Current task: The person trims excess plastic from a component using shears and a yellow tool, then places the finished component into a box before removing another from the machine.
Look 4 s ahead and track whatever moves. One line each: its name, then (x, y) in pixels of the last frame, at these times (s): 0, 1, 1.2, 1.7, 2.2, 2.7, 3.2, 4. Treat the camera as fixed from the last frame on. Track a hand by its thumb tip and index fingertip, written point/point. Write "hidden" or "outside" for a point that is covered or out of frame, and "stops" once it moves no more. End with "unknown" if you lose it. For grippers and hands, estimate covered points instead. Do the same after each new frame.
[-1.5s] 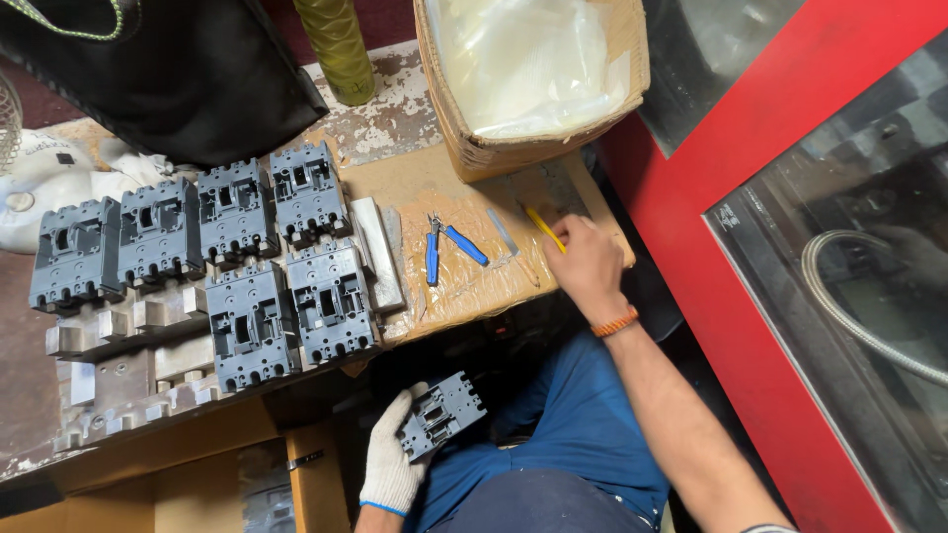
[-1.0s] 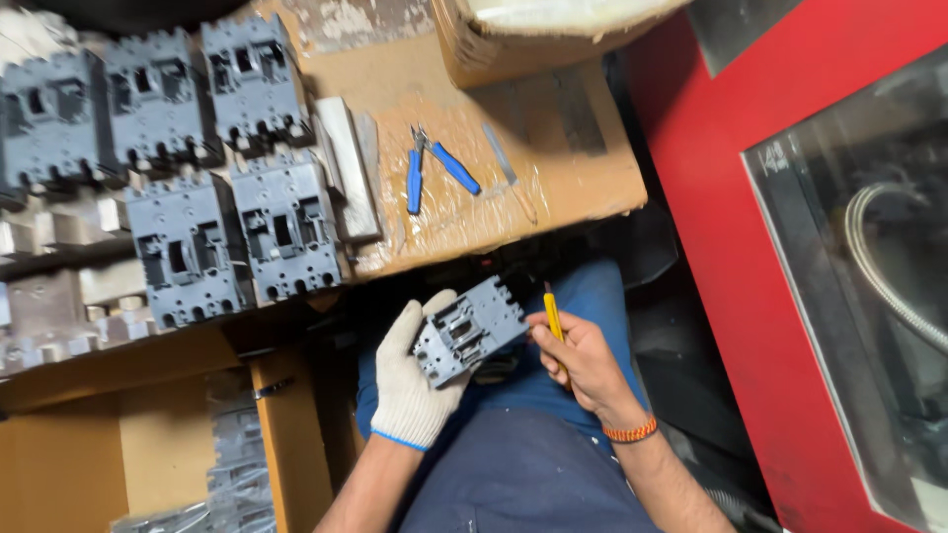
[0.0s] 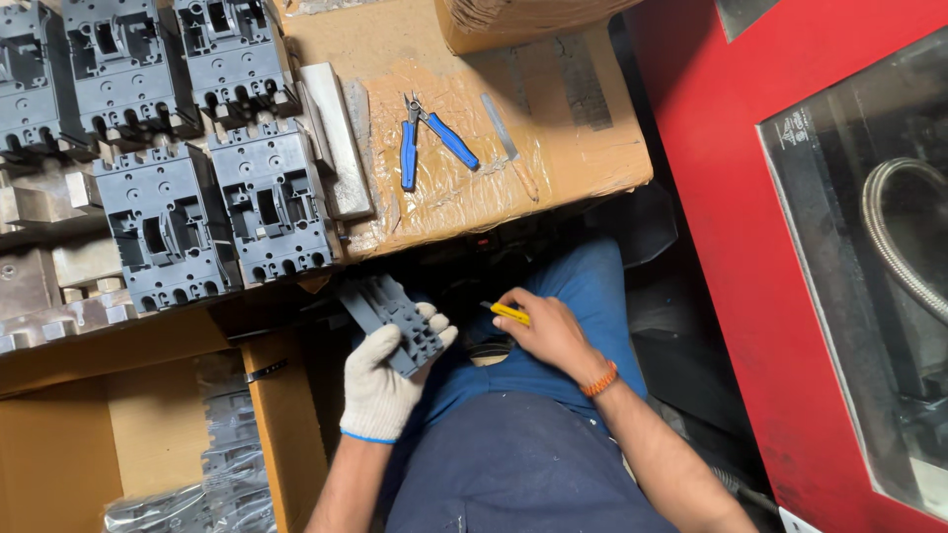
yellow utility knife: (524, 317) hidden hidden hidden hidden hidden (518, 328) (504, 349)
left hand: (393, 334)/(408, 304) (367, 326)/(412, 306) (365, 322)/(410, 301) (360, 321)/(408, 304) (361, 321)/(409, 303) (366, 326)/(410, 308) (389, 338)/(393, 295) (386, 348)/(400, 306)
right hand: (497, 319)/(503, 304) (484, 258)/(485, 247) (485, 258)/(487, 249) (486, 259)/(489, 255) (476, 258)/(486, 258) (481, 263)/(483, 258) (488, 315)/(478, 304) (477, 344)/(482, 333)

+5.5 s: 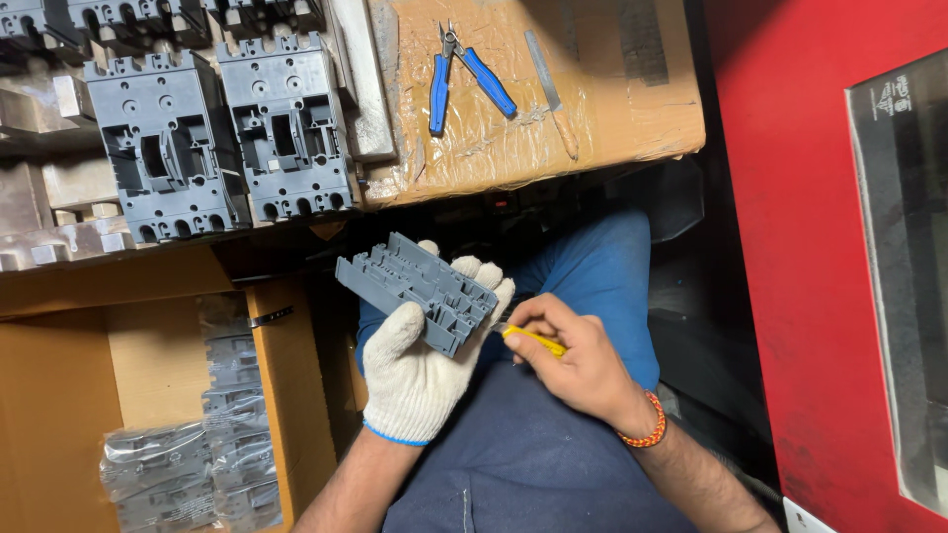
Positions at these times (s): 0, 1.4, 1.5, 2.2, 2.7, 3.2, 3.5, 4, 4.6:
yellow utility knife: (551, 346) (525, 429) (516, 419) (522, 355) (546, 345) (550, 324) (540, 333) (569, 295) (572, 254)
grey plastic breaker housing: (416, 292) (423, 285) (422, 285) (426, 286) (423, 296) (517, 384) (521, 390) (518, 385) (508, 378)
left hand: (410, 307)/(423, 252) (461, 319)/(444, 255) (456, 309)/(432, 249) (459, 308)/(444, 260) (436, 304)/(438, 258) (522, 383)/(551, 359) (531, 395)/(557, 370) (522, 389)/(553, 357) (511, 376)/(544, 353)
right hand: (510, 336)/(512, 322) (498, 428)/(494, 419) (495, 438)/(489, 426) (486, 354)/(491, 335) (528, 350)/(520, 338) (546, 329)/(534, 304) (533, 347)/(519, 325) (570, 297)/(561, 275) (556, 283)/(554, 262)

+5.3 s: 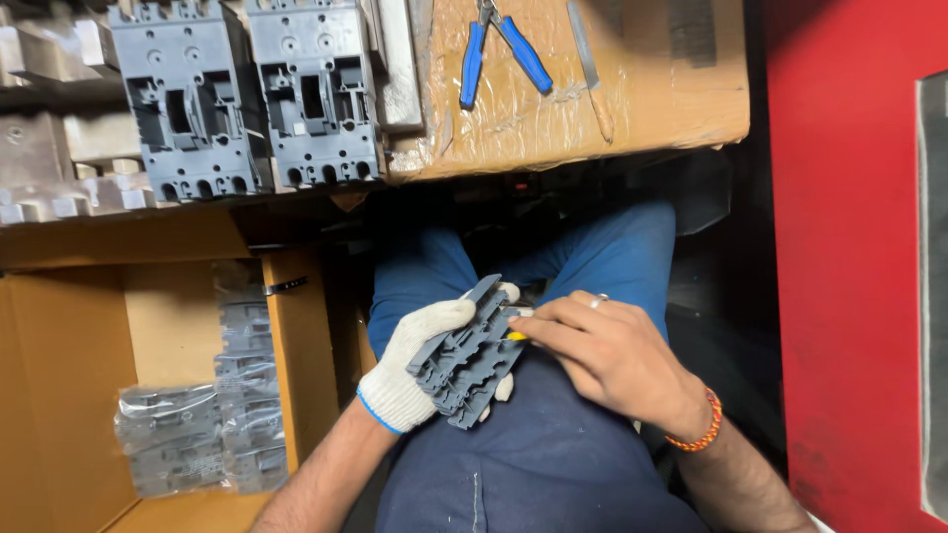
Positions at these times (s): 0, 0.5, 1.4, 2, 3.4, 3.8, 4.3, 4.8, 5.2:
yellow utility knife: (524, 336) (515, 341) (543, 324) (514, 352) (507, 348) (578, 246) (641, 45) (641, 31) (641, 31)
grey plastic breaker housing: (471, 355) (479, 361) (478, 344) (441, 311) (444, 320) (433, 305) (447, 299) (268, 285) outside
left hand: (461, 302)/(511, 290) (484, 304)/(505, 315) (471, 296)/(513, 289) (441, 337)/(439, 247) (443, 352)/(449, 267) (414, 276)/(427, 226) (441, 272)/(439, 232) (266, 285)/(102, 197) outside
right hand: (551, 342)/(521, 318) (517, 346)/(508, 334) (543, 332)/(540, 315) (522, 363)/(520, 341) (515, 357)/(514, 343) (589, 262)/(586, 242) (662, 94)/(686, 47) (630, 207)/(634, 197) (623, 201)/(630, 199)

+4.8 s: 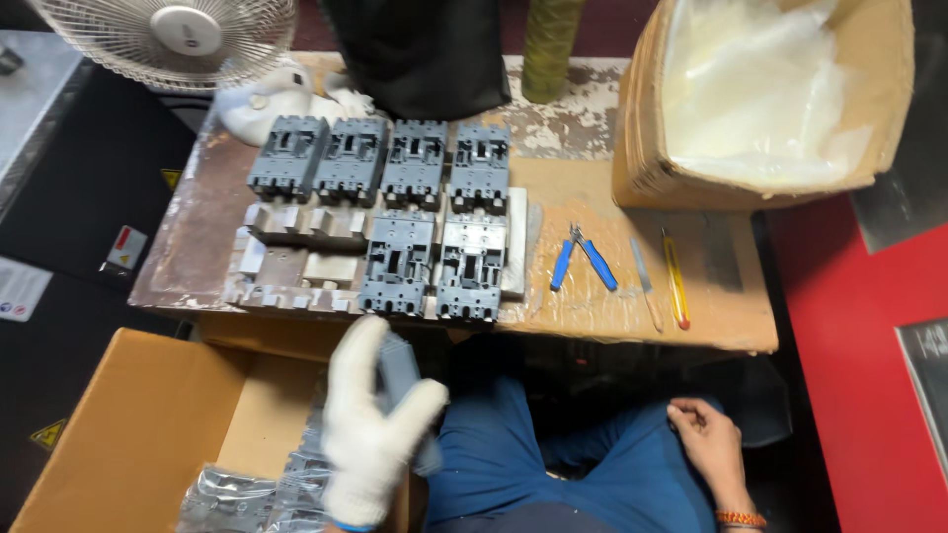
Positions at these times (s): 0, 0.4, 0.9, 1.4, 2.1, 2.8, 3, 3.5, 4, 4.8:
grey plastic breaker housing: (403, 397) (276, 235) (285, 233) (277, 242) (290, 238) (268, 251) stops
left hand: (438, 386)/(381, 322) (299, 255)/(265, 202) (309, 248)/(282, 193) (319, 251)/(262, 167) (344, 247)/(284, 166) (378, 245)/(346, 255) (406, 222)/(383, 267) (402, 234)/(390, 255) (452, 329)/(438, 303) (546, 417)/(542, 412)
right hand: (673, 408)/(677, 401) (668, 403)/(674, 403) (669, 400)/(676, 403) (669, 399)/(676, 405) (670, 398)/(677, 403) (672, 395)/(679, 400) (672, 394)/(679, 399) (675, 395)/(681, 399) (693, 382)/(691, 380) (753, 132)/(781, 123)

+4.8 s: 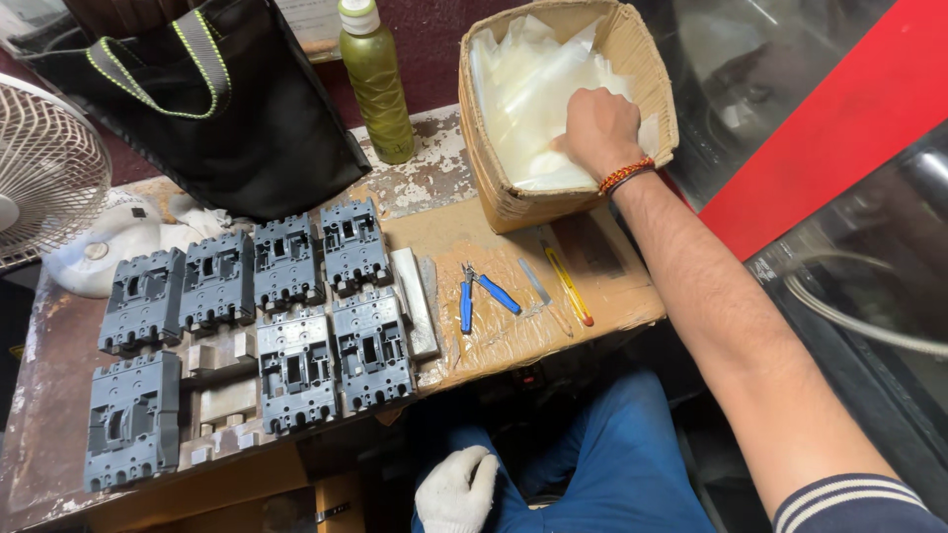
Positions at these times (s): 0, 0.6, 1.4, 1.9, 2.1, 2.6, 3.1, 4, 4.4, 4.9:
clear plastic bag: (575, 136) (631, 55) (591, 503) (573, 466) (569, 493) (565, 498) (560, 503) (544, 473) (530, 461) (530, 468)
left hand: (492, 460)/(487, 456) (494, 459)/(489, 455) (568, 500)/(547, 451) (551, 489)/(551, 481) (552, 498)/(555, 511) (566, 528)/(525, 448) (553, 520)/(525, 448) (555, 491)/(542, 512) (511, 470)/(515, 463) (504, 467)/(511, 452)
right hand: (563, 139)/(581, 126) (628, 74)/(622, 45) (585, 484)/(568, 485) (594, 460)/(582, 459) (595, 457)/(585, 455) (578, 458)/(581, 461) (566, 475)/(565, 472) (560, 455)/(557, 447) (545, 470)/(551, 446) (552, 472)/(555, 440)

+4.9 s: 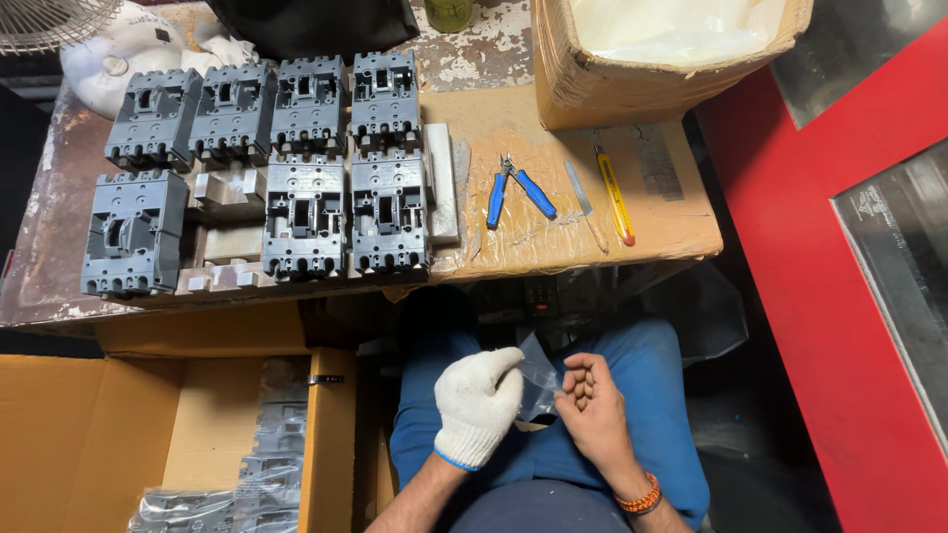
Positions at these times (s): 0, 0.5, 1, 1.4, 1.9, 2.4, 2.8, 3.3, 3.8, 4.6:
grey plastic breaker housing: (305, 215) (305, 215) (305, 215) (305, 215) (305, 215) (293, 223) (264, 231) (506, 355) (565, 397) (570, 400)
clear plastic bag: (536, 379) (530, 360) (524, 346) (507, 354) (505, 377) (497, 361) (507, 371) (524, 404) (526, 368) (522, 352)
left hand: (513, 368)/(522, 356) (545, 377)/(547, 373) (556, 391)/(563, 384) (502, 373)/(509, 362) (488, 375)/(496, 367) (482, 377)/(490, 364) (485, 370)/(495, 363) (497, 370)/(496, 367) (511, 358)/(512, 350) (548, 379)/(551, 370)
right hand: (555, 391)/(565, 362) (549, 397)/(546, 364) (563, 356)/(542, 344) (538, 394)/(536, 358) (434, 293)/(422, 263) (262, 228)/(272, 152) (248, 270)/(223, 162) (520, 367)/(527, 319) (595, 435)/(591, 392) (578, 422)/(582, 385)

